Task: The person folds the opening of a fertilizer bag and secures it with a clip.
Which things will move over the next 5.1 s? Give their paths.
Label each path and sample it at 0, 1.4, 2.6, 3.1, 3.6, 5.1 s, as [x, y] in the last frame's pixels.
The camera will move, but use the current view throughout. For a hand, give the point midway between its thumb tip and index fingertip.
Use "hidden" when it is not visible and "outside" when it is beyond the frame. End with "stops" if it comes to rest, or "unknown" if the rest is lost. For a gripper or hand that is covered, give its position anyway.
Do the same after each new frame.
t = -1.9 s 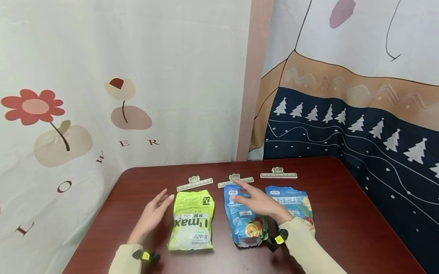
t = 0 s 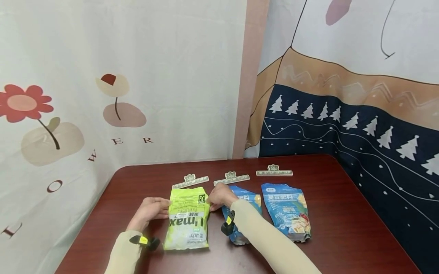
lime green fertilizer bag: [188, 218] [187, 210] [186, 206] [186, 207] [186, 208] [188, 210]
left hand: [164, 205] [159, 192] [152, 196] [152, 197] [152, 200] [159, 201]
right hand: [202, 203] [199, 191] [198, 194] [198, 196] [199, 195] [192, 196]

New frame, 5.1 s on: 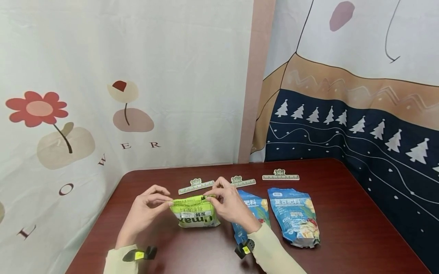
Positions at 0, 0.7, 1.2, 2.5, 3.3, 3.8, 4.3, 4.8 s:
left hand: [166, 203] [171, 203] [183, 205] [179, 205] [178, 205] [174, 205] [172, 205] [169, 205]
right hand: [199, 198] [197, 202] [184, 205] [192, 204] [193, 206] [196, 206] [197, 204] [200, 204]

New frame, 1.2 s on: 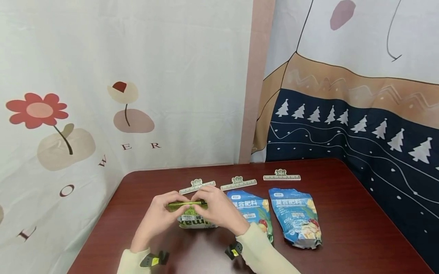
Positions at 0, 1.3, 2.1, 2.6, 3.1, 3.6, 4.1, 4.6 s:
left hand: [184, 206] [179, 206] [178, 205] [174, 206] [173, 206] [169, 206] [165, 205] [164, 204]
right hand: [185, 206] [192, 205] [193, 207] [196, 206] [197, 205] [201, 204] [203, 204] [204, 202]

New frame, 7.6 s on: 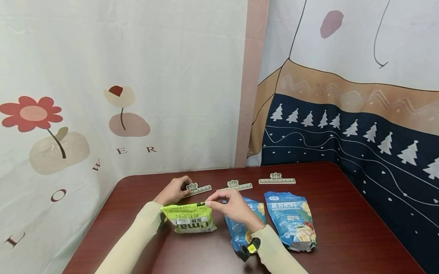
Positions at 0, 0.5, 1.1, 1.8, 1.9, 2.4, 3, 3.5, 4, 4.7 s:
pale green bag clip: [193, 190] [194, 191] [190, 190] [183, 187] [182, 187] [176, 186] [177, 185] [181, 190] [184, 194] [187, 201]
left hand: [186, 189] [185, 187] [181, 188] [174, 185] [173, 184] [165, 182] [165, 183] [165, 187] [167, 192] [171, 199]

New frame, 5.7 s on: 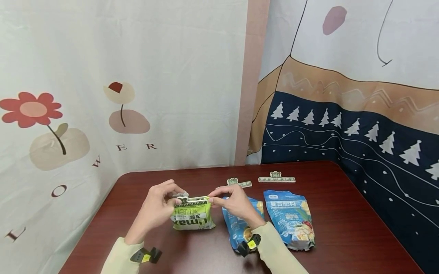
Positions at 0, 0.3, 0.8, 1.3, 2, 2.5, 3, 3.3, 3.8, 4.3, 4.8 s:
lime green fertilizer bag: [191, 215] [192, 215] [192, 216] [192, 215] [190, 217] [189, 216] [184, 219] stops
left hand: [173, 199] [174, 199] [177, 201] [172, 202] [160, 203] [160, 200] [158, 199] [160, 200] [161, 205] [162, 205] [164, 196]
right hand: [202, 199] [202, 200] [199, 202] [199, 202] [198, 202] [197, 199] [195, 197] [195, 198] [195, 201] [196, 202] [203, 190]

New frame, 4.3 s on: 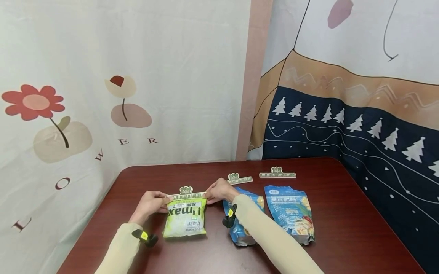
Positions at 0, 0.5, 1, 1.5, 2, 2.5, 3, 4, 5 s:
blue fertilizer bag: [242, 217] [242, 217] [242, 217] [242, 217] [242, 217] [246, 215] [246, 213] [244, 208] [244, 201]
left hand: [164, 199] [165, 190] [186, 181] [208, 186] [218, 196] [220, 199] [222, 201] [218, 191] [217, 183]
right hand: [197, 197] [204, 185] [232, 177] [253, 185] [254, 196] [256, 199] [256, 199] [253, 187] [256, 182]

